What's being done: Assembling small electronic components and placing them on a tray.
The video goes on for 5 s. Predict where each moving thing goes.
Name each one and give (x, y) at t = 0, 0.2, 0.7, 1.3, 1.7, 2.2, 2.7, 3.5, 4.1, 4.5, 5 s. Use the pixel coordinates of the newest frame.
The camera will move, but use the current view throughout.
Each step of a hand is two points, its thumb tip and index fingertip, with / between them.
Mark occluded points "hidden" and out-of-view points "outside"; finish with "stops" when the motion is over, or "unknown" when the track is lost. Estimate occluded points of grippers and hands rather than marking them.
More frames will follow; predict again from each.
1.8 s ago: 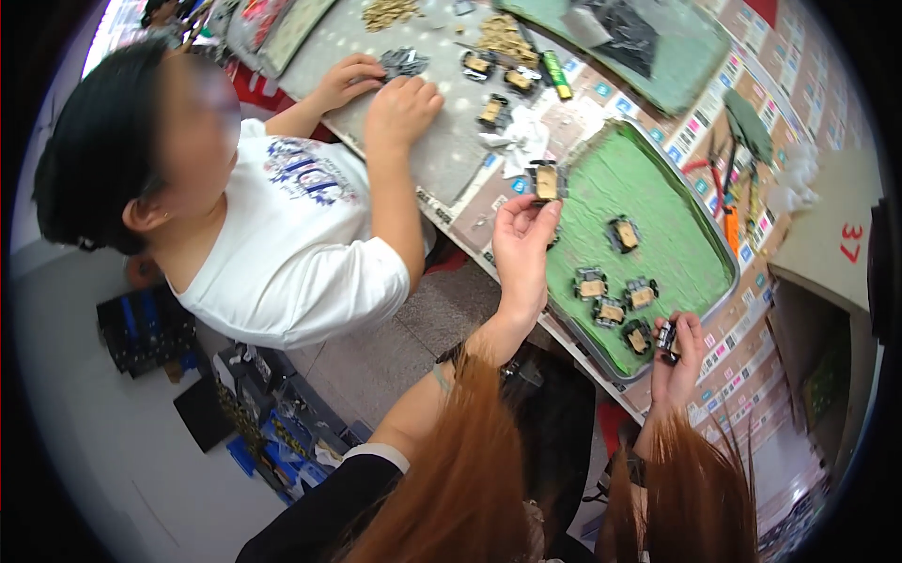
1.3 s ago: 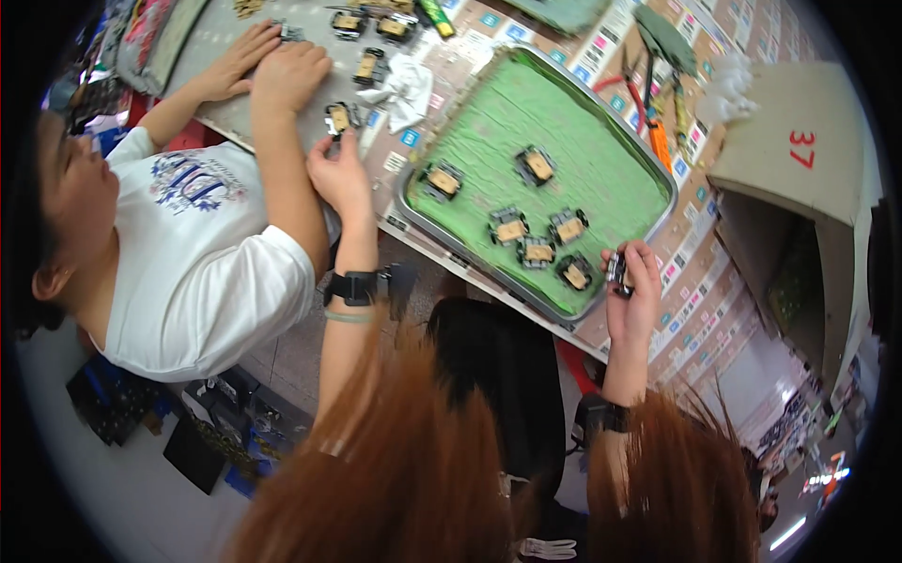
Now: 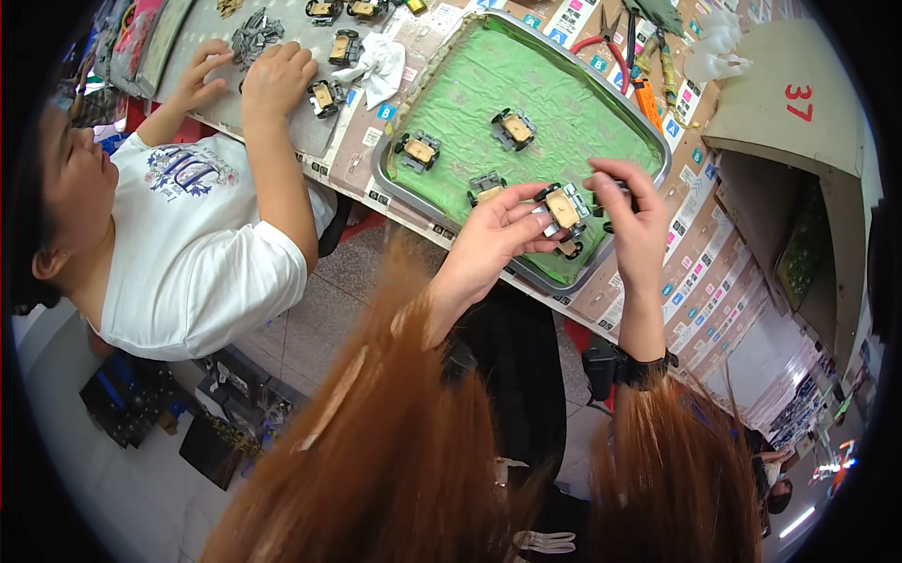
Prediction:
tan and grey toy car: (562, 210) (549, 202) (339, 132) stops
tan and grey toy car: (615, 201) (618, 198) (616, 228) (598, 200) (587, 205) (589, 209) (583, 231) stops
tan and grey toy car: (488, 191) (488, 191) (488, 191) (488, 191) (488, 191) (481, 203) (477, 187) (488, 213) stops
tan and grey toy car: hidden hidden hidden hidden hidden (240, 95) (240, 95) (240, 95) (236, 103) (252, 75) (222, 128)
left hand: (544, 216)/(547, 188) (529, 211)/(530, 183) (329, 144)/(320, 145) (375, 169)/(353, 155) (449, 223)/(439, 204) (478, 224)/(465, 199) (475, 209)/(460, 194) (325, 257)/(318, 242) (234, 242)/(231, 229) (241, 174)/(245, 161) (193, 140)/(223, 103)
right hand: (591, 182)/(587, 174) (613, 173)/(606, 165) (631, 205)/(626, 194) (598, 191)/(606, 175) (558, 230)/(562, 218) (596, 228)/(597, 220) (573, 225)/(572, 216) (317, 180)/(312, 161) (247, 109)/(232, 82) (255, 89)/(256, 64) (232, 136)/(214, 120)

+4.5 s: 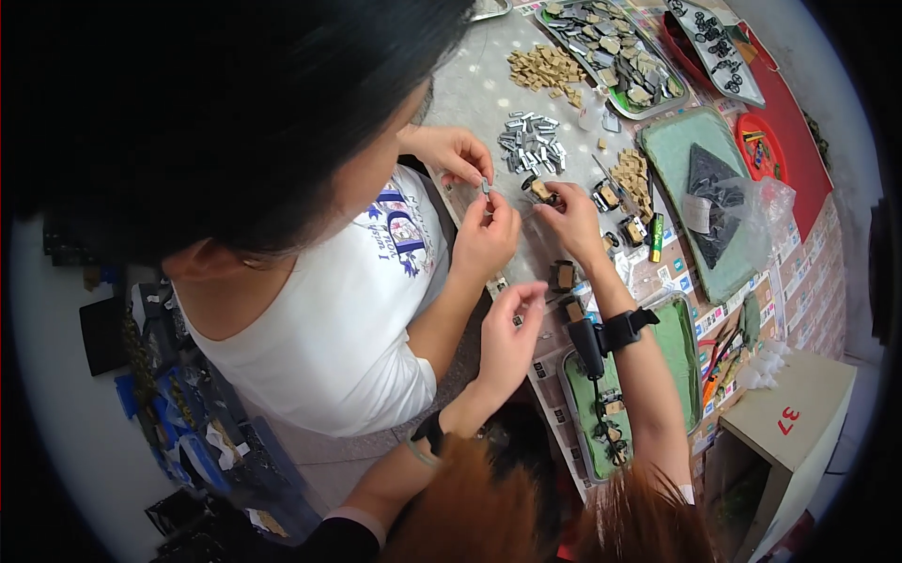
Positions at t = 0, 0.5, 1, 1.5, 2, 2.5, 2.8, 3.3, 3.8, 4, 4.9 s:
tan and grey toy car: (541, 191) (565, 265) (499, 301) (481, 319) (499, 314) (520, 292) (526, 297) (531, 303) (531, 303) (538, 302) (532, 311)
small grey plastic part: (486, 189) (486, 189) (483, 194) (483, 187) (553, 278) (561, 288) (554, 295) (569, 300) (598, 299) (570, 306) (550, 306)
left hand: (537, 303)/(539, 291) (535, 241)/(565, 233) (459, 289)/(491, 269) (436, 308)/(468, 273) (466, 299)/(493, 275) (509, 295)/(513, 261) (524, 305)/(520, 267) (511, 307)/(519, 272) (496, 293)/(536, 277) (515, 304)/(527, 274) (531, 319)/(526, 288)
right hand: (539, 208)/(549, 186) (578, 288)/(564, 251) (485, 194)/(498, 188) (484, 188)/(489, 183) (564, 275)/(547, 259) (573, 288)/(557, 272) (566, 296)/(556, 285) (578, 304)/(574, 291) (607, 309)/(605, 290) (581, 314)/(575, 298) (557, 318)/(556, 303)

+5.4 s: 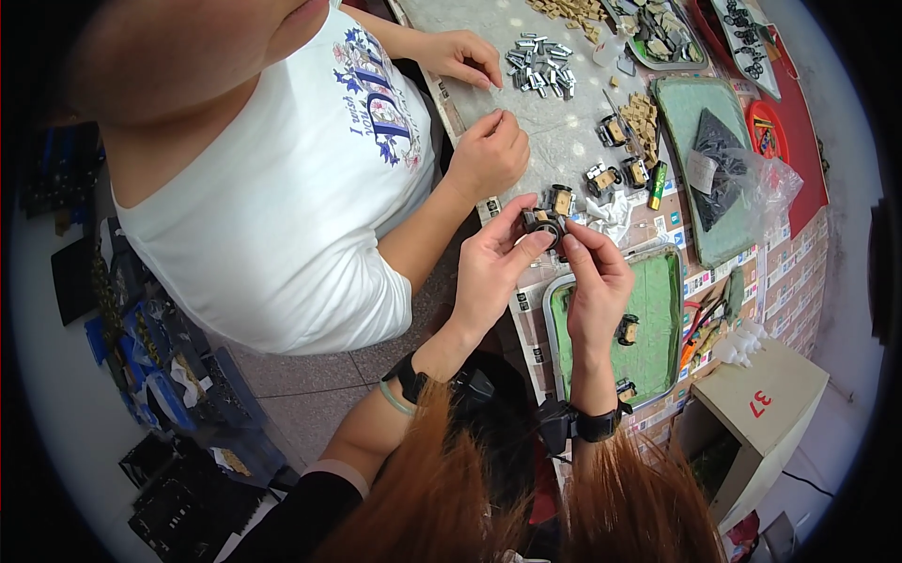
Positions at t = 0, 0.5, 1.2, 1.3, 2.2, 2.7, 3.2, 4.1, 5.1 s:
tan and grey toy car: (544, 227) (549, 233) (558, 211) (561, 214) (534, 196) (505, 209) (500, 203) (496, 203) (493, 207)
left hand: (544, 235)/(538, 202) (553, 247)/(544, 210) (525, 197)/(552, 187) (532, 199)/(563, 192) (542, 199)/(539, 173) (512, 207)/(507, 179) (505, 203)/(505, 176) (500, 202)/(500, 177) (497, 206)/(498, 181)
right hand: (569, 241)/(568, 224) (574, 248)/(571, 233) (577, 241)/(596, 212) (567, 245)/(589, 212) (554, 223)/(589, 185) (570, 94)/(569, 88) (564, 67)/(558, 62) (548, 61)/(542, 52) (564, 75)/(560, 69)

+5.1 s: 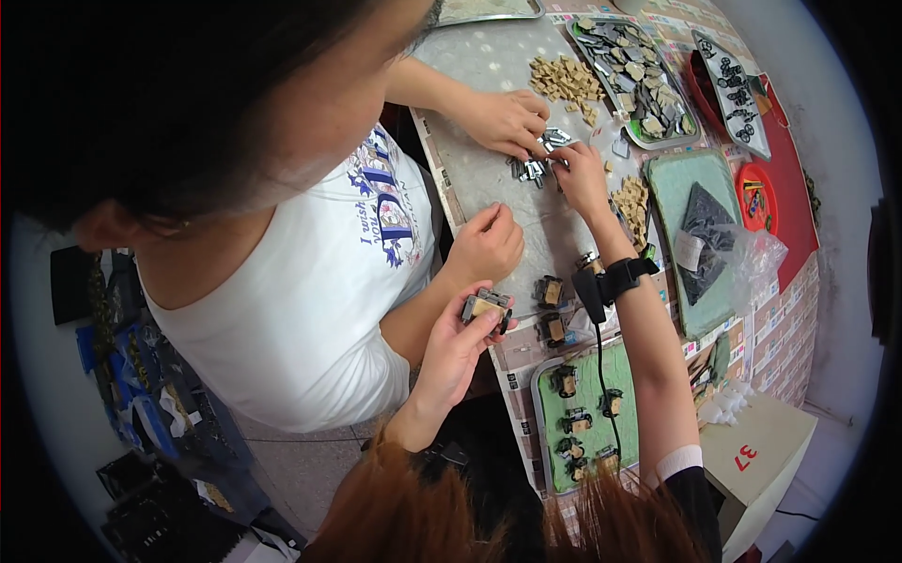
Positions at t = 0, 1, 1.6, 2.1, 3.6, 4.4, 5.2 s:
tan and grey toy car: (486, 311) (507, 282) (532, 300) (539, 307) (545, 298) (559, 279) (555, 275)
small grey plastic part: (554, 162) (574, 277) (574, 303) (564, 301) (563, 297) hidden hidden
left hand: (490, 312)/(492, 285) (514, 285)/(504, 253) (541, 314)/(533, 274) (540, 323)/(535, 278) (545, 311)/(547, 279) (544, 280)/(551, 264) (545, 258)/(552, 262)
right hand: (559, 165)/(556, 158) (583, 281)/(565, 252) (584, 308)/(571, 284) (576, 304)/(567, 293) (569, 312)/(569, 298) (577, 293)/(576, 272) (573, 281)/(566, 270)

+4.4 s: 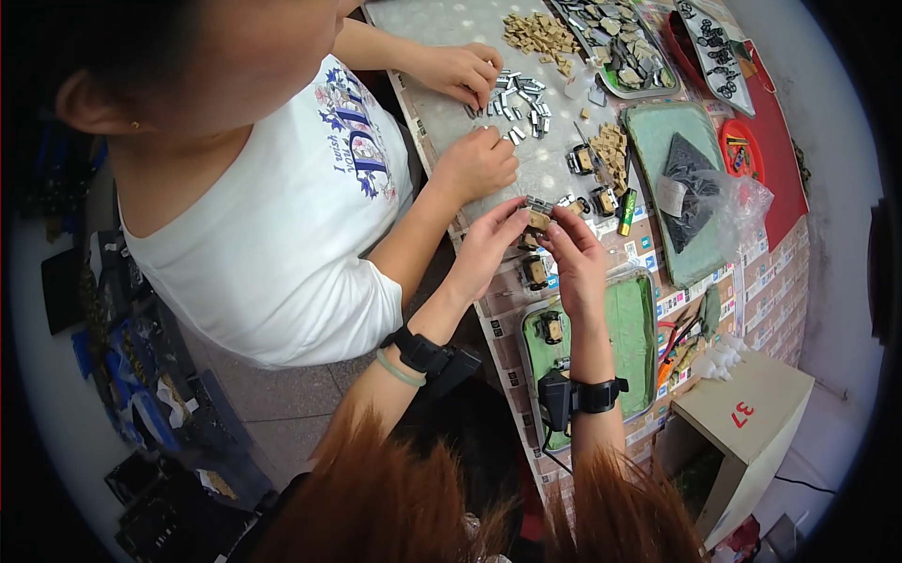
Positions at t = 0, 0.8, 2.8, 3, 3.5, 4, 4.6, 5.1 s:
tan and grey toy car: (537, 215) (534, 214) (570, 167) stops
small blue toy figure: hidden hidden hidden hidden hidden hidden (683, 369) (553, 184)
left hand: (520, 213)/(528, 200) (521, 194)/(529, 199) (522, 225)/(525, 215) (513, 211)/(515, 199) (506, 214)/(507, 204) (481, 197)/(481, 189) (507, 260)/(512, 250) (508, 219)/(505, 206)
right hand: (555, 226)/(554, 207) (552, 216)/(545, 209) (689, 305)/(692, 295) (672, 363)/(674, 358) (689, 401)/(696, 399) (701, 442)/(703, 438) (694, 374)/(690, 358) (571, 181)/(569, 181)

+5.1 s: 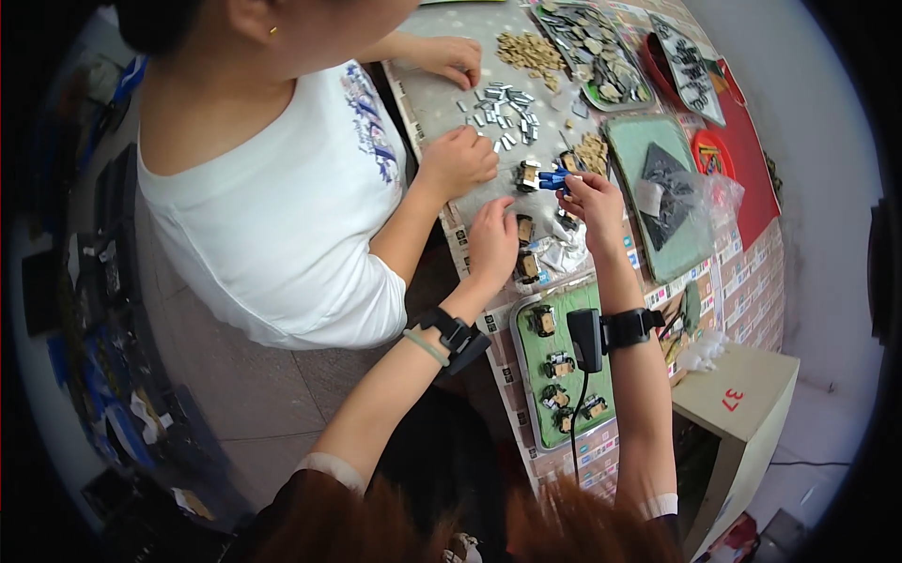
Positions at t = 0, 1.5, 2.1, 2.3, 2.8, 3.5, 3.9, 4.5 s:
tan and grey toy car: (528, 176) (528, 176) (555, 157) (544, 186) (546, 191) (555, 195) (560, 194) (557, 201)
small blue toy figure: (555, 180) (572, 192) (599, 186) (583, 207) (597, 209) (601, 213) (593, 215) (590, 230)
left hand: (513, 213)/(509, 202) (546, 191)/(560, 180) (556, 181)/(544, 134) (547, 201)/(536, 159) (553, 204)/(536, 173) (569, 216)/(554, 175) (567, 216)/(558, 172) (556, 204)/(546, 185)
right hand: (572, 176)/(569, 178) (586, 191)/(577, 178) (609, 188)/(602, 181) (597, 200)/(590, 195) (608, 186)/(600, 185) (585, 175)/(568, 188) (580, 179)/(571, 186) (579, 190)/(570, 196)

